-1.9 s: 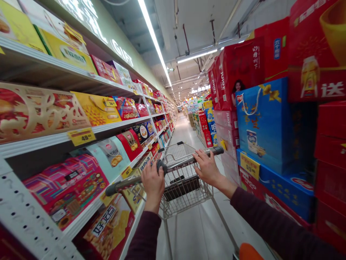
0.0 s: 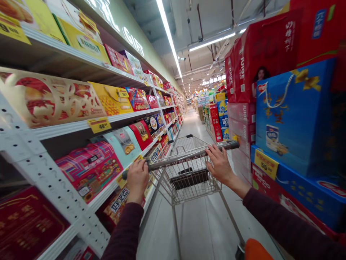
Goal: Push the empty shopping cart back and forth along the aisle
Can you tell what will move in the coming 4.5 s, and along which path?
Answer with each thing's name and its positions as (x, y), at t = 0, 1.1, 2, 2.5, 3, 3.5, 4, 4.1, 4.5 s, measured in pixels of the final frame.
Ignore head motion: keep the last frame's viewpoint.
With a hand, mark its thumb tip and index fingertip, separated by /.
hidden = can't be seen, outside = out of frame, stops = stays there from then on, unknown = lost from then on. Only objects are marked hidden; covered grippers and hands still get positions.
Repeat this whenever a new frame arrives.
metal wire shopping cart: (189, 168) (186, 169) (187, 172) (184, 178) (185, 178) (181, 178) (179, 179) (178, 179) (182, 175)
dark gray cleaning cloth: (146, 162) (193, 171) (201, 172) (189, 176) (183, 179) (191, 177) (184, 176) (180, 178) (186, 177)
left hand: (147, 163)/(147, 160) (188, 173)/(192, 165) (195, 173)/(198, 167) (189, 180)/(191, 173) (181, 181)/(184, 176) (188, 181)/(191, 175) (181, 180)/(184, 175) (177, 181)/(180, 176) (183, 181)/(186, 177)
right hand: (208, 161)/(203, 150) (197, 168)/(189, 160) (240, 152)/(231, 146) (249, 148)/(241, 146) (221, 164)/(215, 161) (206, 177)/(199, 173) (212, 172)/(205, 168) (214, 170)/(208, 167) (211, 175)/(204, 166)

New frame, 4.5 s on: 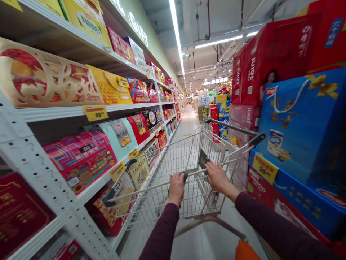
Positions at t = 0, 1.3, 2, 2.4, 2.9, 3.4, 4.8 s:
metal wire shopping cart: (181, 173) (181, 181) (186, 176) (187, 171) (194, 180) (194, 180) (191, 179)
dark gray cleaning cloth: (184, 176) (135, 196) (179, 179) (200, 169) (227, 180) (246, 182) (225, 176)
left hand: (181, 180)/(184, 176) (133, 202)/(138, 194) (179, 182)/(183, 176) (202, 174)/(200, 166) (226, 180)/(223, 176) (248, 200)/(240, 179) (213, 204)/(211, 189)
right hand: (210, 175)/(204, 166) (214, 179)/(208, 166) (219, 178)/(212, 166) (204, 180)/(199, 167) (231, 180)/(226, 174) (245, 180)/(245, 169) (230, 180)/(221, 178)

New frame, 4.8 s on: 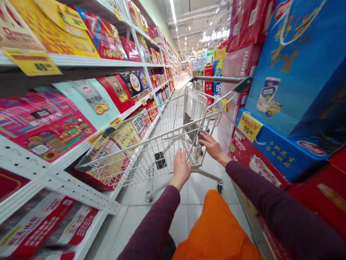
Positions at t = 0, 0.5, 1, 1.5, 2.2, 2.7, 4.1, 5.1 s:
metal wire shopping cart: (162, 141) (163, 139) (162, 138) (162, 137) (158, 143) (151, 147) (150, 151) (144, 155)
dark gray cleaning cloth: (202, 136) (193, 143) (205, 129) (213, 112) (185, 131) (188, 126) (133, 176) (116, 181)
left hand: (186, 163)/(186, 150) (185, 165)/(185, 152) (185, 165)/(185, 152) (184, 164)/(184, 152) (171, 167)/(169, 154) (155, 172)/(152, 160) (126, 207)/(121, 195) (118, 210)/(110, 196)
right hand: (206, 140)/(197, 139) (194, 150)/(187, 149) (207, 135)/(199, 131) (216, 117)/(209, 112) (187, 133)/(179, 130) (191, 131)/(182, 128) (135, 181)/(131, 183) (119, 188)/(119, 188)

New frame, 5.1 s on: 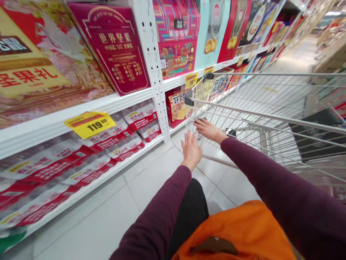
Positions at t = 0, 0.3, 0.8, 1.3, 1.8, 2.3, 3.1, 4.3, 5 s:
metal wire shopping cart: (254, 123) (262, 124) (271, 124) (275, 126) (273, 123) (278, 122) (283, 120) (293, 120) (294, 119)
dark gray cleaning cloth: (198, 123) (206, 113) (219, 123) (226, 131) (235, 137) (250, 132) (277, 138) (317, 149) (341, 150)
left hand: (197, 150)/(195, 134) (201, 150)/(198, 133) (211, 153)/(210, 134) (218, 156)/(217, 137) (228, 159)/(228, 139) (244, 162)/(245, 142) (259, 166)/(263, 146) (294, 176)/(301, 156) (288, 173)/(296, 152)
right hand: (198, 131)/(196, 131) (208, 123)/(201, 120) (221, 131)/(213, 129) (227, 139)/(220, 136) (235, 144)/(227, 142) (254, 145)/(244, 140) (275, 151)/(265, 145) (323, 161)/(306, 153) (341, 159)/(325, 149)

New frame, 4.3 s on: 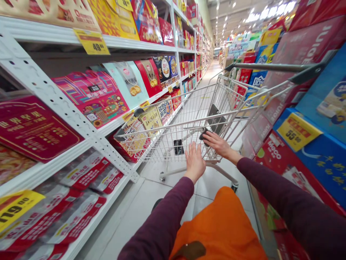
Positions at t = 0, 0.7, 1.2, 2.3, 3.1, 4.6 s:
metal wire shopping cart: (184, 126) (183, 126) (181, 127) (180, 130) (175, 132) (173, 132)
dark gray cleaning cloth: (205, 136) (211, 132) (195, 139) (172, 150) (150, 140) (147, 136)
left hand: (200, 161)/(199, 145) (198, 160)/(196, 144) (186, 162)/(184, 146) (169, 167)/(165, 152) (157, 165)/(152, 152) (147, 154)/(141, 140)
right hand: (210, 142)/(203, 141) (214, 137)/(206, 135) (199, 144)/(192, 144) (175, 154)/(169, 155) (154, 145)/(147, 144) (151, 141)/(144, 140)

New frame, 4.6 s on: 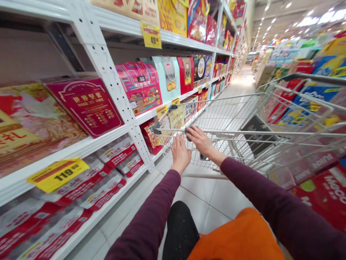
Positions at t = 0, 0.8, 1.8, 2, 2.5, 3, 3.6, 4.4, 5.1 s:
metal wire shopping cart: (219, 136) (229, 133) (236, 135) (234, 133) (230, 131) (233, 130) (234, 127) (228, 127) (228, 126)
dark gray cleaning cloth: (189, 133) (278, 130) (200, 142) (210, 142) (219, 149) (246, 150) (235, 145) (221, 143) (232, 144)
left hand: (186, 151)/(182, 136) (195, 142)/(196, 130) (196, 160)/(194, 142) (198, 161)/(195, 144) (214, 169)/(212, 146) (226, 168)/(228, 147) (222, 157)/(225, 140) (197, 152)/(197, 135) (198, 152)/(200, 136)
right hand: (192, 139)/(185, 136) (286, 131)/(278, 122) (206, 142)/(200, 137) (213, 143)/(206, 138) (229, 151)/(217, 144) (253, 154)/(238, 147) (239, 150)/(229, 142) (230, 150)/(220, 142) (244, 152)/(232, 145)

